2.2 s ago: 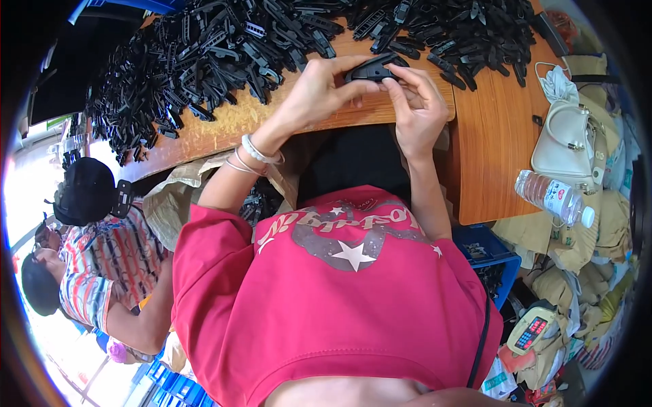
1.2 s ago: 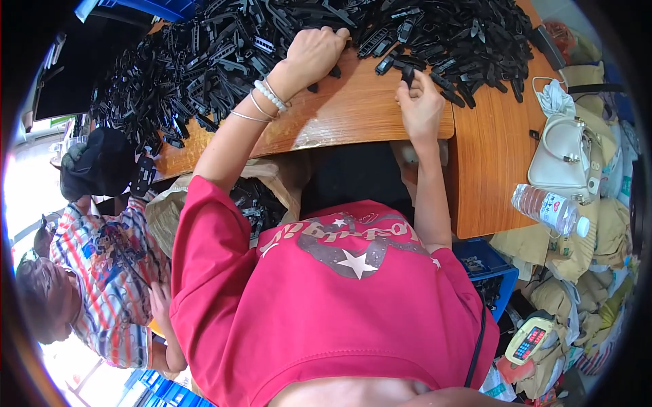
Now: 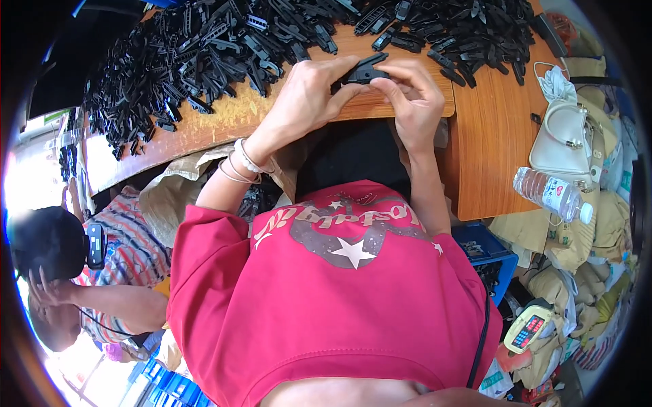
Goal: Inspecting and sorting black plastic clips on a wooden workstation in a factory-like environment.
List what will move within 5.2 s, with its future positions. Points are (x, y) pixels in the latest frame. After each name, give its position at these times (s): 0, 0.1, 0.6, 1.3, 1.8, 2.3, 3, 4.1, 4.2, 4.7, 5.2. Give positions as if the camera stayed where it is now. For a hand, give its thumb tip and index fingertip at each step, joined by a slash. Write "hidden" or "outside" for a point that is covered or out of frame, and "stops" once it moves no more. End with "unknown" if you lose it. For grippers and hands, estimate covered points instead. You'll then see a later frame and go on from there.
black plastic clip half: (367, 75) (365, 80) (330, 95) hidden hidden hidden hidden hidden hidden hidden hidden
black plastic clip half: (369, 62) (369, 66) (324, 88) hidden hidden hidden hidden hidden hidden hidden hidden
black plastic clip half: hidden hidden hidden (396, 57) (385, 65) (374, 67) (381, 66) hidden hidden hidden hidden
black plastic clip half: hidden hidden hidden hidden (346, 41) (368, 59) (382, 54) hidden hidden hidden hidden
black plastic clip half: hidden hidden hidden hidden hidden hidden hidden (423, 59) (420, 58) (406, 60) (393, 61)
left hand: (363, 88)/(360, 59) (361, 91)/(358, 65) (331, 110)/(320, 88) (330, 17)/(338, 7) (344, 25)/(351, 27) (363, 54)/(366, 55) (378, 76)/(374, 52) (338, 11)/(330, 12) (336, 13)/(331, 10) (355, 74)/(354, 61) (349, 54)/(348, 61)
right hand: (373, 79)/(383, 65) (376, 79)/(389, 58) (347, 89)/(352, 75) (394, 55)/(402, 50) (398, 64)/(395, 58) (387, 70)/(384, 63) (395, 74)/(399, 64) (423, 62)/(433, 54) (418, 61)/(429, 52) (415, 51)/(421, 50) (391, 58)/(394, 47)

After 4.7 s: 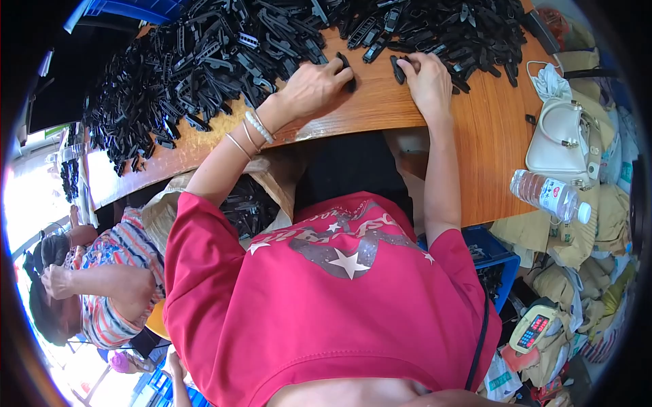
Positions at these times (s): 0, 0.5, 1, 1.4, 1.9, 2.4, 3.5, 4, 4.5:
black plastic clip half: (397, 69) (384, 71) (365, 79) (358, 91) hidden hidden hidden hidden hidden
black plastic clip half: (346, 72) (336, 74) (363, 68) (354, 82) hidden hidden hidden hidden hidden
black plastic clip half: hidden hidden hidden hidden (402, 49) (377, 67) (368, 64) hidden hidden
black plastic clip half: hidden hidden hidden hidden hidden hidden hidden (415, 78) (411, 64)
left hand: (347, 86)/(346, 74) (339, 68)/(339, 74) (365, 93)/(363, 69) (367, 97)/(362, 78) (244, 217)/(238, 208) (309, 15)/(318, 7) (372, 74)/(378, 42) outside (338, 12)/(347, 18)
right hand: (405, 59)/(412, 57) (381, 69)/(384, 57) (376, 81)/(380, 62) (376, 75)/(375, 66) (407, 55)/(410, 47) (389, 74)/(393, 66) (383, 64)/(387, 50) (431, 74)/(432, 70) (405, 71)/(406, 59)

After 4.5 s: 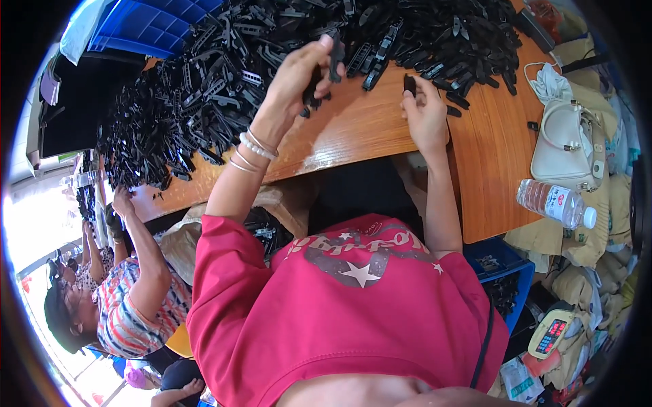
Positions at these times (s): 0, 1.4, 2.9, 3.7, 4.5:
black plastic clip half: (410, 86) (383, 120) hidden hidden hidden
black plastic clip half: (335, 56) (380, 112) hidden hidden hidden
black plastic clip half: hidden hidden (400, 98) (367, 126) (369, 108)
black plastic clip half: hidden hidden (379, 84) (368, 76) (368, 76)
left hand: (334, 44)/(343, 48) (388, 129)/(384, 102) (370, 97)/(366, 83) (367, 58)/(361, 48) (311, 41)/(305, 40)
right hand: (405, 94)/(405, 82) (395, 112)/(399, 98) (409, 97)/(401, 86) (374, 121)/(370, 115) (376, 107)/(373, 101)

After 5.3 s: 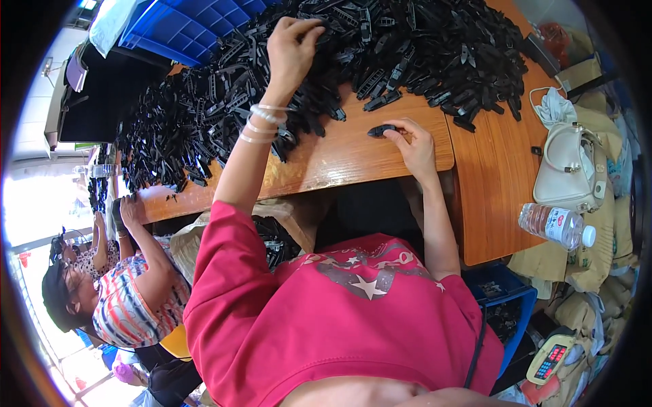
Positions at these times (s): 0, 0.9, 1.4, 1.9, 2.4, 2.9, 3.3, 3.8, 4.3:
black plastic clip half: (382, 130) (377, 143) (292, 189) hidden hidden hidden hidden hidden hidden
black plastic clip half: hidden (375, 131) (292, 181) hidden hidden hidden hidden hidden hidden
black plastic clip half: hidden hidden hidden hidden hidden (376, 95) (381, 107) (373, 112) (366, 113)
black plastic clip half: hidden hidden hidden hidden hidden (328, 79) (352, 115) (360, 108) (367, 103)
left hand: (317, 34)/(317, 25) (374, 154)/(372, 133) (296, 205)/(292, 186) (272, 166)/(268, 165) (283, 31)/(278, 31) (328, 64)/(324, 68) (343, 105)/(356, 103) (361, 108)/(366, 104) (362, 120)/(367, 100)
right hand: (388, 131)/(387, 124) (387, 144)/(393, 118) (379, 135)/(373, 126) (415, 68)/(416, 60) (389, 74)/(392, 60) (388, 96)/(375, 85) (372, 105)/(377, 100) (380, 117)/(379, 103) (376, 119)/(381, 97)

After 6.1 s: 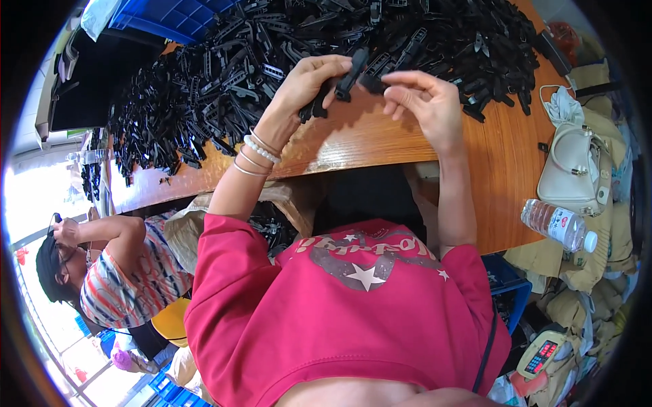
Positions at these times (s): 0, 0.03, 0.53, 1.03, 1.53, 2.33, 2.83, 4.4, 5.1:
black plastic clip half: (375, 85) (371, 96) (373, 87) (293, 160) hidden hidden hidden hidden hidden
black plastic clip half: (351, 73) (354, 77) (367, 78) (291, 151) hidden hidden hidden hidden hidden
black plastic clip half: hidden hidden hidden hidden (476, 109) (354, 113) (349, 130) hidden hidden
black plastic clip half: hidden hidden hidden hidden hidden (338, 105) (347, 121) hidden hidden
black plastic clip half: hidden hidden hidden hidden hidden hidden hidden (366, 103) (358, 116)
left hand: (348, 62)/(360, 68) (352, 65)/(362, 74) (372, 103)/(372, 68) (297, 173)/(292, 147) (258, 135)/(257, 125) (341, 101)/(349, 101) (347, 140)/(350, 117) (343, 92)/(355, 91) (358, 129)/(351, 105)
right hand: (390, 92)/(382, 74) (387, 98)/(380, 82) (386, 97)/(391, 78) (381, 120)/(377, 104) (471, 112)/(480, 107) (368, 114)/(365, 104) (358, 131)/(361, 114) (380, 103)/(377, 95) (369, 117)/(372, 90)

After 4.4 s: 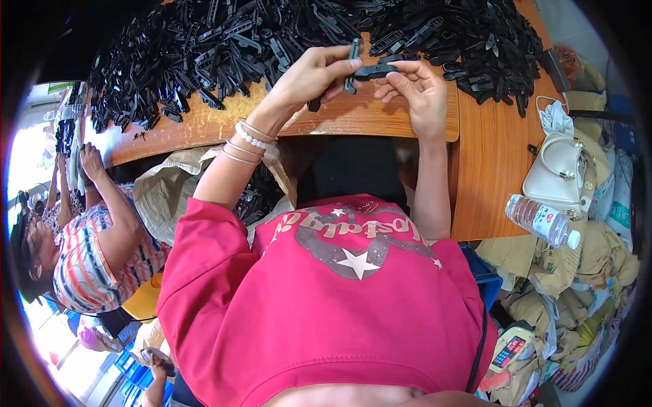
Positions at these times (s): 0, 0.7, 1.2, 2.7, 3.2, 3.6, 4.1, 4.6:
black plastic clip half: (375, 71) (366, 82) (311, 61) hidden hidden hidden hidden hidden
black plastic clip half: (352, 65) (365, 71) (313, 52) hidden hidden hidden hidden hidden
black plastic clip half: hidden hidden hidden (380, 85) (371, 90) (248, 176) hidden hidden
black plastic clip half: hidden hidden hidden (364, 72) (371, 81) (245, 168) hidden hidden
left hand: (355, 56)/(364, 59) (365, 94)/(360, 70) (304, 21)/(318, 51) (362, 72)/(365, 77) (360, 102)/(360, 74) (238, 184)/(236, 166) (330, 47)/(339, 39) (356, 39)/(348, 30)
right hand: (390, 74)/(388, 65) (378, 85)/(385, 60) (462, 40)/(458, 29) (396, 87)/(392, 73) (381, 98)/(389, 69) (366, 92)/(360, 82) (452, 47)/(450, 42) (463, 37)/(462, 28)

